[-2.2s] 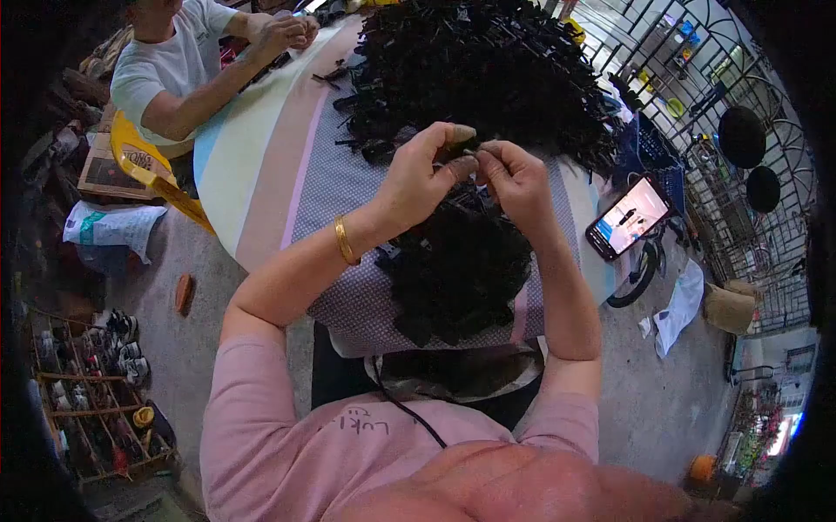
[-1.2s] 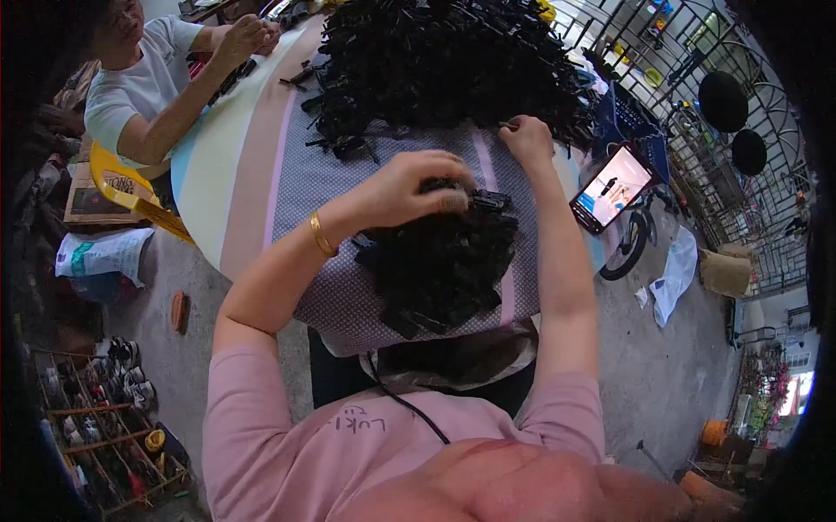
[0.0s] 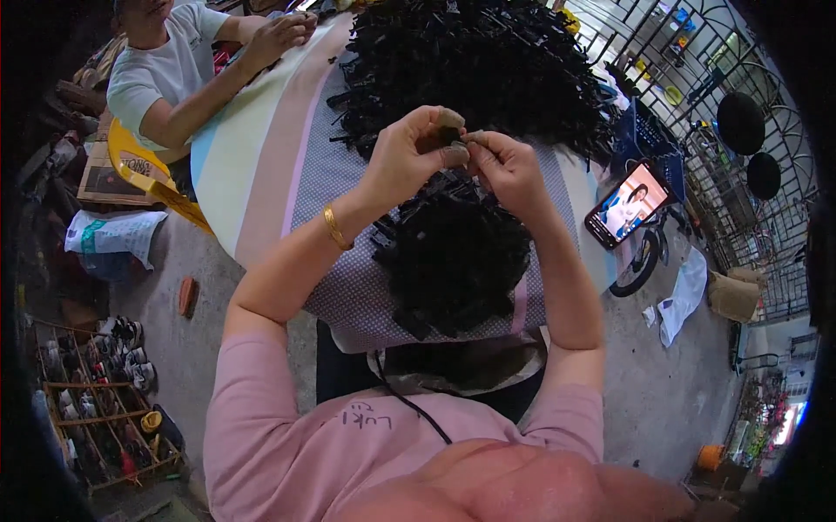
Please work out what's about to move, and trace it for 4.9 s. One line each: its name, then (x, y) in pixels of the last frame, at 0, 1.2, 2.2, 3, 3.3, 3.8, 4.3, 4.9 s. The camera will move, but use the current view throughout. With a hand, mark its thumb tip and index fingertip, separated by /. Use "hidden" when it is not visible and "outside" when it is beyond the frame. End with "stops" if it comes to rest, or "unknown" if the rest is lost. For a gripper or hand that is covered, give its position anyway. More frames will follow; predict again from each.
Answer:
small metal tool: (460, 144) (493, 142) (463, 148) (523, 141) (469, 159) (466, 141) (466, 147) (481, 136)
small black plastic piece: (448, 136) (478, 158) (445, 145) hidden hidden hidden hidden hidden
small black plastic piece: hidden hidden hidden hidden (449, 130) (447, 137) (445, 144) (466, 153)
left hand: (458, 156)/(455, 128) (458, 151)/(471, 147) (454, 156)/(456, 136) (478, 186)/(485, 151) (453, 145)/(458, 113) (463, 155)/(464, 125) (454, 160)/(461, 136) (461, 156)/(464, 111)
right hand: (470, 146)/(456, 142) (492, 155)/(486, 142) (462, 154)/(458, 166) (525, 143)/(531, 138) (462, 163)/(459, 150) (480, 137)/(466, 134) (466, 151)/(455, 155) (468, 148)/(475, 126)

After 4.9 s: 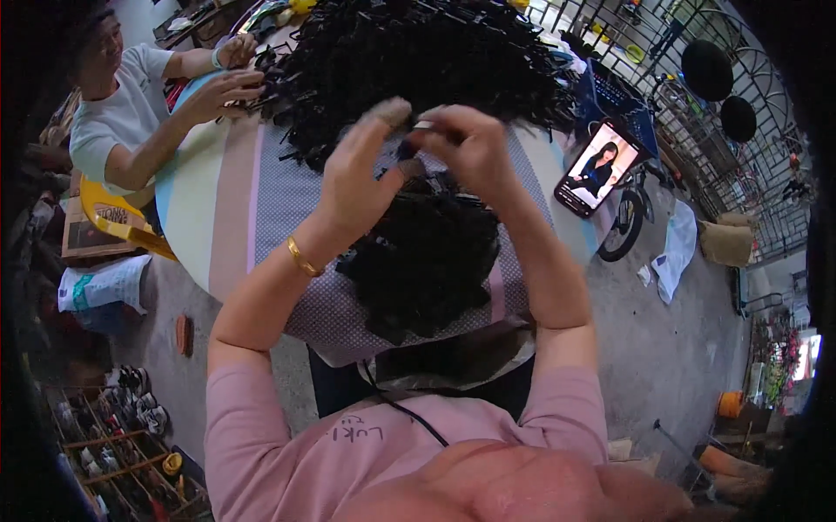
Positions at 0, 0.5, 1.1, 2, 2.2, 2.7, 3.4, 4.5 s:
small metal tool: (423, 125) (428, 134) hidden hidden hidden (415, 141) (407, 132) (437, 129)
small black plastic piece: (409, 146) (415, 147) (396, 134) (415, 196) hidden hidden hidden hidden
small black plastic piece: hidden hidden hidden hidden (506, 106) (381, 123) (388, 130) (421, 146)
left hand: (405, 151)/(397, 104) (409, 157)/(414, 152) (405, 148)/(404, 125) (438, 215)/(449, 193) (417, 158)/(423, 148) (388, 129)/(384, 100) (401, 143)/(400, 120) (405, 151)/(417, 144)
right hand: (411, 140)/(416, 117) (422, 141)/(413, 128) (415, 137)/(410, 144) (508, 110)/(505, 91) (507, 105)/(509, 99) (401, 141)/(402, 130) (408, 139)/(397, 140) (429, 143)/(418, 127)

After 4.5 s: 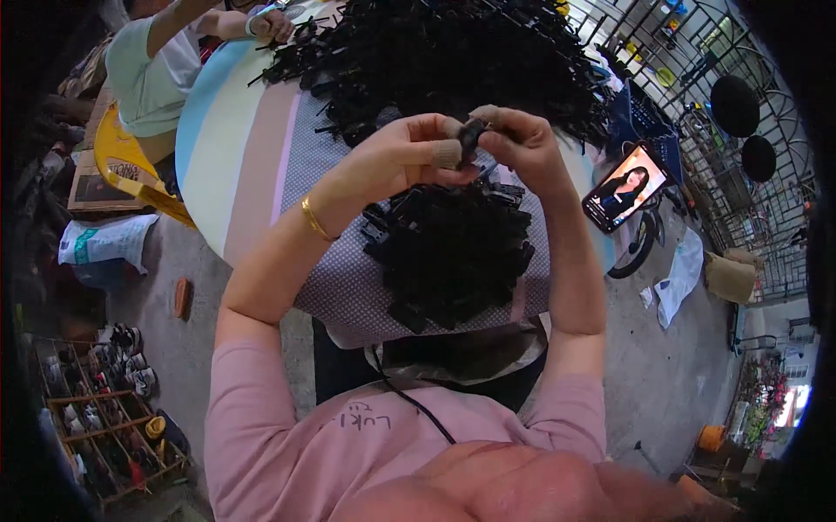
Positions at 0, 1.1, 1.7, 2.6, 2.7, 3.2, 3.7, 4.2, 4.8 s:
small metal tool: (487, 127) hidden (567, 112) (515, 114) (506, 115) (449, 123) (453, 126) (461, 137) (478, 135)
small black plastic piece: (469, 140) (438, 128) (460, 188) hidden hidden hidden hidden hidden hidden
small black plastic piece: hidden hidden hidden (454, 125) (454, 131) (436, 116) (434, 123) (442, 136) (462, 144)
left hand: (455, 143)/(465, 138) (451, 137)/(451, 117) (475, 205)/(484, 179) (454, 162)/(460, 83) (459, 173)/(470, 96) (453, 137)/(448, 98) (449, 138)/(448, 115) (457, 151)/(450, 98) (455, 150)/(457, 150)
right hand: (478, 139)/(467, 121) (457, 130)/(450, 137) (561, 113)/(569, 109) (453, 141)/(441, 146) (449, 145)/(439, 152) (462, 126)/(448, 121) (455, 131)/(441, 133) (445, 148)/(452, 129) (473, 140)/(464, 136)

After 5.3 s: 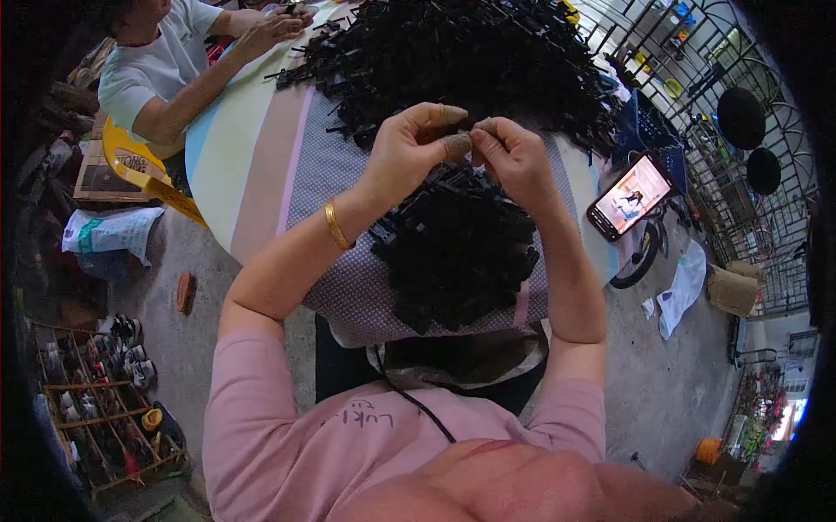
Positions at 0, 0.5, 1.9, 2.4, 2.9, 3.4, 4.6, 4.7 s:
small metal tool: (466, 133) hidden (468, 145) (460, 152) (458, 145) (457, 139) hidden hidden
small black plastic piece: (447, 130) (463, 149) hidden hidden hidden hidden hidden hidden
small black plastic piece: hidden hidden (454, 119) (454, 118) (462, 133) (450, 130) (471, 149) (478, 147)
left hand: (463, 140)/(462, 118) (474, 168)/(475, 140) (446, 123)/(446, 108) (452, 129)/(452, 104) (469, 162)/(464, 116) (466, 155)/(458, 117) (469, 172)/(469, 113) (466, 170)/(469, 110)
right hand: (475, 136)/(468, 139) (498, 139)/(489, 132) (459, 147)/(463, 122) (459, 155)/(463, 143) (465, 148)/(467, 149) (467, 140)/(458, 138) (479, 143)/(481, 130) (489, 138)/(489, 126)

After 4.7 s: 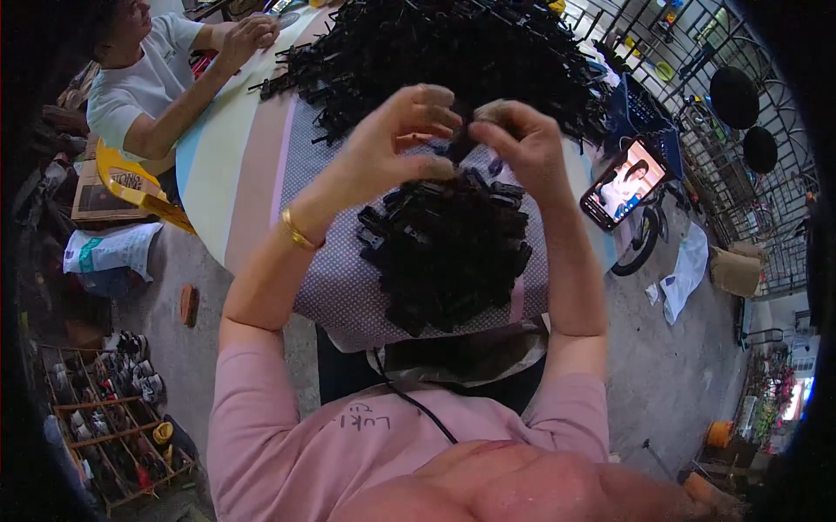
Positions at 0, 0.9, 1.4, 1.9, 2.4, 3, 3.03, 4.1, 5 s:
small metal tool: hidden (448, 131) (451, 135) (548, 116) (503, 104) (447, 138) (452, 133) (446, 124) (452, 122)
small black plastic piece: (461, 144) (432, 125) (430, 138) (455, 195) hidden hidden hidden hidden hidden
small black plastic piece: hidden hidden hidden hidden hidden (418, 103) (417, 100) (424, 118) (436, 127)
left hand: (450, 168)/(448, 107) (445, 138)/(441, 121) (438, 146)/(439, 126) (466, 214)/(477, 185) (421, 114)/(420, 99) (414, 116)/(429, 79) (416, 112)/(427, 78) (434, 127)/(433, 105) (450, 154)/(452, 113)
right hand: (471, 134)/(472, 121) (460, 133)/(453, 131) (453, 141)/(447, 146) (545, 116)/(554, 116) (502, 112)/(505, 104) (438, 144)/(433, 126) (442, 139)/(437, 121) (447, 134)/(444, 128) (457, 131)/(456, 126)

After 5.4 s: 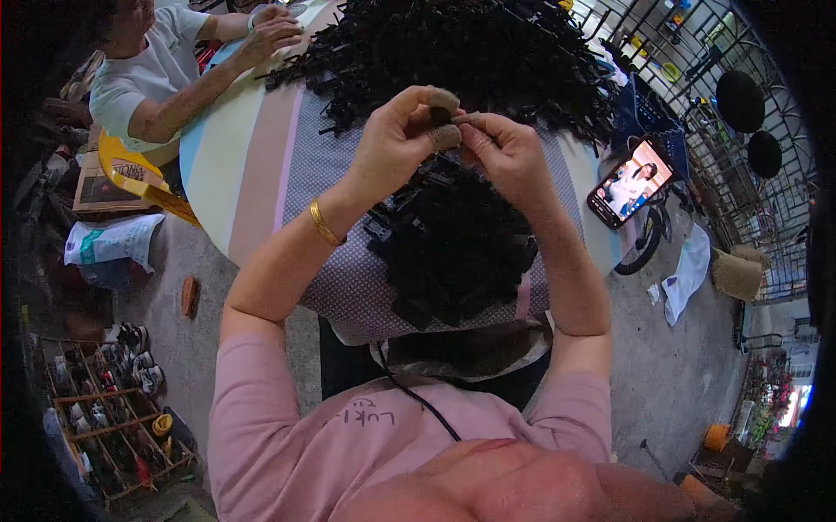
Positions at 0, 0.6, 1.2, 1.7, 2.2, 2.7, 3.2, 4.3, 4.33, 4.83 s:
small metal tool: hidden hidden (484, 114) (447, 121) (453, 120) (461, 125) (493, 133) (462, 135) (462, 135) hidden
small black plastic piece: (439, 116) (460, 169) hidden hidden hidden hidden hidden hidden hidden hidden
small black plastic piece: hidden hidden (464, 108) (437, 113) (437, 114) (456, 133) (472, 147) (445, 134) (446, 136) hidden
left hand: (455, 135)/(454, 105) (465, 184)/(485, 142) (464, 151)/(456, 81) (455, 133)/(452, 98) (448, 132)/(450, 106) (460, 148)/(453, 99) (462, 164)/(471, 137) (457, 144)/(456, 121) (459, 147)/(458, 123) (454, 123)/(460, 117)
right hand: (459, 128)/(448, 126) (537, 107)/(532, 89) (471, 118)/(471, 107) (464, 120)/(451, 116) (458, 125)/(446, 120) (458, 136)/(461, 122) (480, 150)/(472, 126) (478, 123)/(471, 117) (484, 119)/(479, 110) (528, 133)/(524, 113)

